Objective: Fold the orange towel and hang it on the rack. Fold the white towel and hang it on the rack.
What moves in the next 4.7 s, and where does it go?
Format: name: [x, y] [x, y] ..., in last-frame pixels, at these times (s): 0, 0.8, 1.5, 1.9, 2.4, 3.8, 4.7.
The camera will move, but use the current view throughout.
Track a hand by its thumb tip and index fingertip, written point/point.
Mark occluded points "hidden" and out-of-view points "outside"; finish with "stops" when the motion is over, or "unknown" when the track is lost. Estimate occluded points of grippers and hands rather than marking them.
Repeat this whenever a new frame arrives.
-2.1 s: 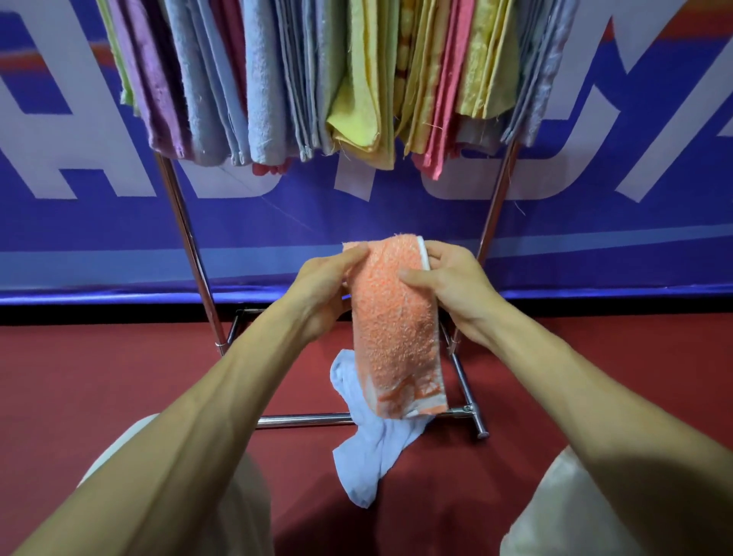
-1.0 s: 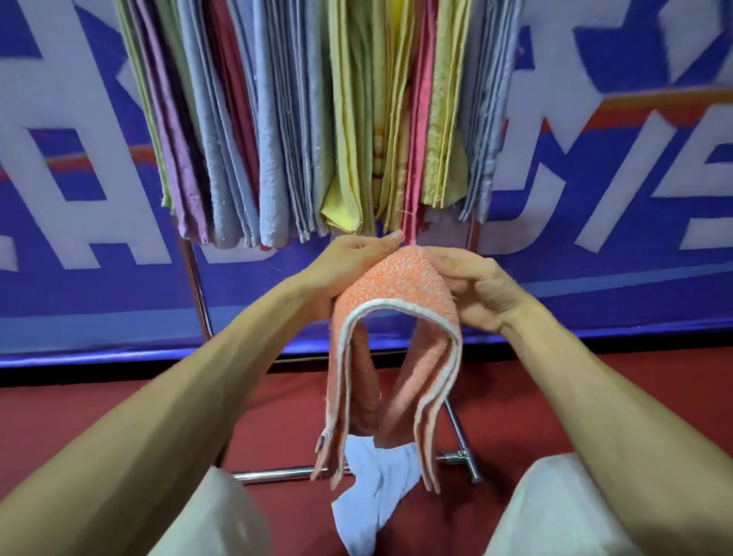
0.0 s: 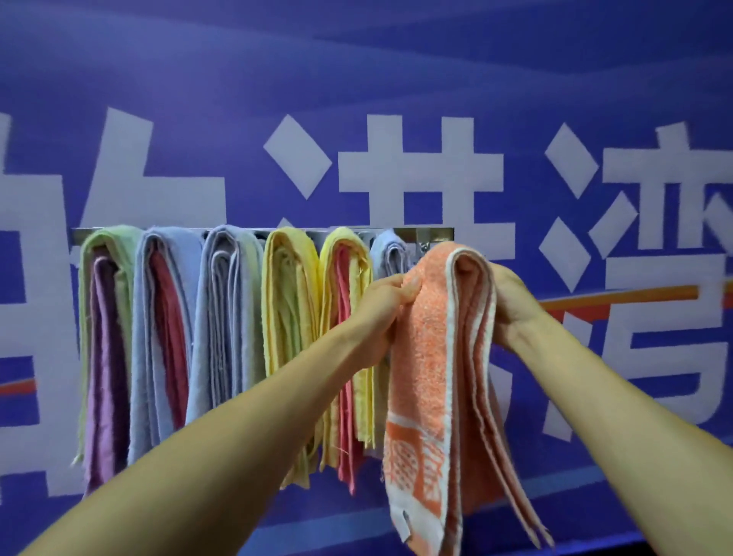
orange towel: [441, 390] [388, 337] [384, 348] [381, 349] [380, 322] [401, 332] [401, 332]
left hand: [419, 289]/[431, 293] [357, 240]/[363, 241] [368, 259]/[375, 252] [386, 280]/[400, 278] [377, 321]/[403, 336] [333, 417]/[351, 411] outside
right hand: [449, 259]/[443, 265] [406, 236]/[400, 233] [411, 256]/[410, 250] [408, 279]/[396, 285] [411, 294]/[390, 314] [378, 396]/[380, 416] outside

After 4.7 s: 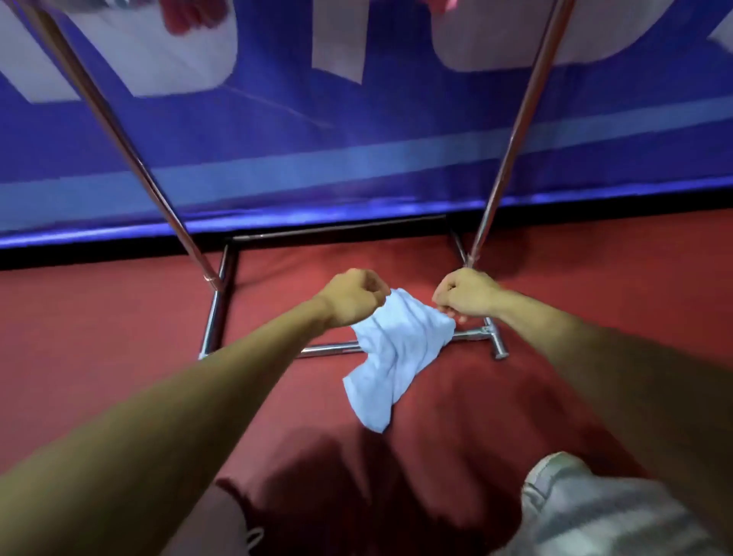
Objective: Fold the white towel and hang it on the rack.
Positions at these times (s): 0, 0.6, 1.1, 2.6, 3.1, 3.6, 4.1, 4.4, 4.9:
bluish-white towel: [395, 347] [395, 347] [339, 306] hidden hidden [172, 273] hidden hidden hidden
left hand: [378, 296]/[388, 297] [350, 360]/[357, 364] [344, 332]/[353, 334] [328, 142]/[324, 165] [295, 96]/[320, 137] [149, 72]/[202, 88] [321, 160]/[334, 159] [341, 180]/[357, 183] [354, 171]/[359, 161]
right hand: [439, 301]/[437, 310] [377, 396]/[392, 393] [377, 332]/[375, 330] [385, 130]/[416, 183] [414, 146]/[461, 180] [412, 221]/[430, 229] [417, 206]/[386, 189] [452, 204]/[406, 200] [373, 194]/[381, 214]

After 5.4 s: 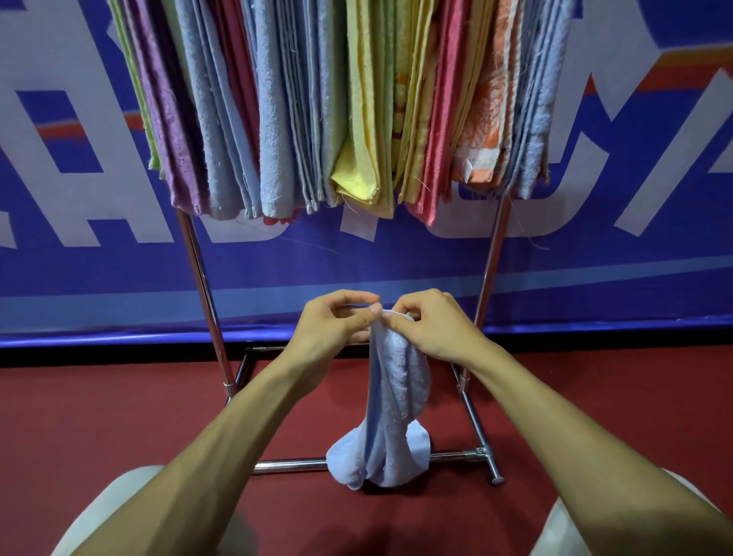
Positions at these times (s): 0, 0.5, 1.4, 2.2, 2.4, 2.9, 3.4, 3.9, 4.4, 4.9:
bluish-white towel: [389, 404] [378, 409] [373, 387] [362, 300] [377, 279] [395, 244] [378, 331] [373, 413] [371, 433] [380, 443]
left hand: [379, 308]/[379, 301] [361, 322]/[386, 308] [361, 299]/[364, 319] [300, 192]/[277, 212] [278, 96]/[266, 120] [290, 4]/[299, 15] [320, 188]/[321, 193] [336, 304]/[341, 308] [363, 314]/[363, 315] [336, 298]/[352, 305]
right hand: [380, 311]/[394, 332] [377, 357]/[373, 337] [396, 328]/[427, 334] [417, 157]/[422, 163] [430, 36]/[425, 48] outside [449, 179]/[446, 184] [408, 292]/[408, 299] [386, 321]/[377, 326] [371, 316]/[376, 328]

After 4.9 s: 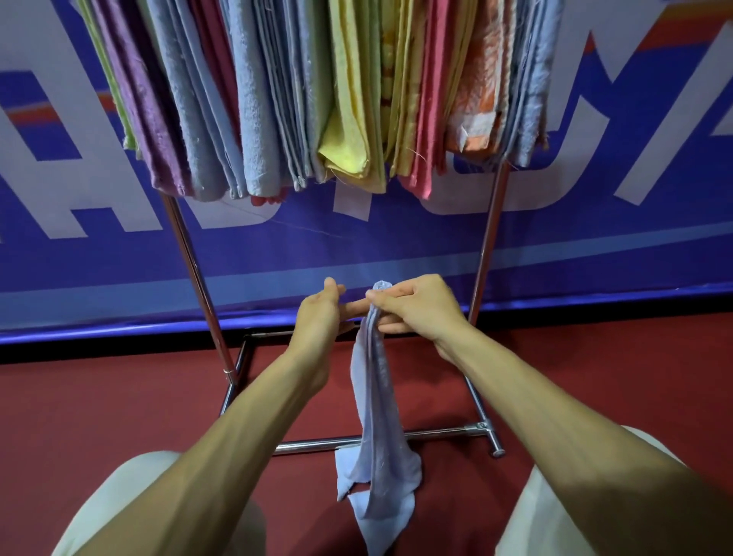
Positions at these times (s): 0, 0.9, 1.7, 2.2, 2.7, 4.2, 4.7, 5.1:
bluish-white towel: [380, 422] [388, 399] [403, 208] [415, 127] [415, 233] [408, 360] [416, 346] [385, 355]
left hand: [329, 278]/[347, 286] [379, 297]/[369, 307] outside outside outside [406, 300]/[416, 307] [399, 272]/[402, 274] [376, 283]/[374, 279]
right hand: [367, 295]/[372, 307] [407, 282]/[396, 275] outside outside [466, 5]/[394, 72] [427, 252]/[418, 237] [425, 246]/[412, 253] [399, 287]/[393, 306]

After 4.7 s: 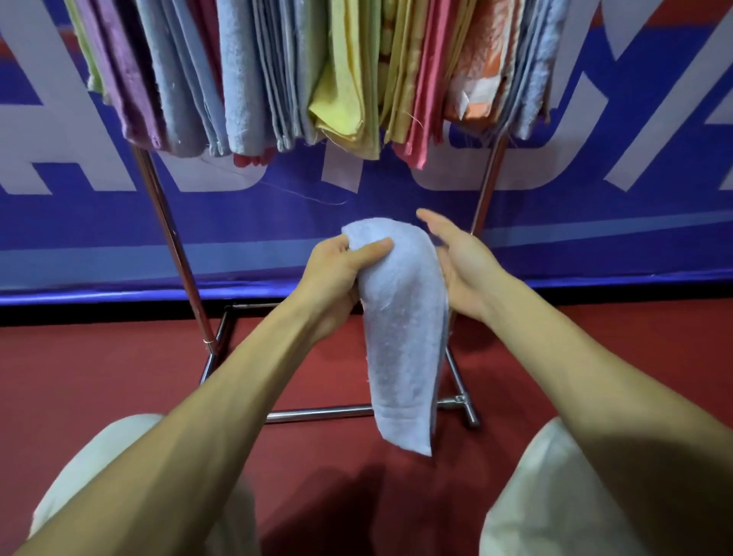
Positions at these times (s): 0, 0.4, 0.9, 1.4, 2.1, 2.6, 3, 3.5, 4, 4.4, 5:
bluish-white towel: [403, 321] [372, 329] [391, 304] [394, 322] [388, 82] outside outside outside outside outside outside
left hand: [390, 244]/[393, 247] [366, 255]/[364, 251] [382, 256]/[384, 253] [391, 230]/[404, 233] outside outside outside outside outside outside outside
right hand: [418, 218]/[404, 226] [390, 260]/[382, 280] [400, 239]/[390, 233] [426, 221]/[428, 255] outside outside outside outside outside outside outside

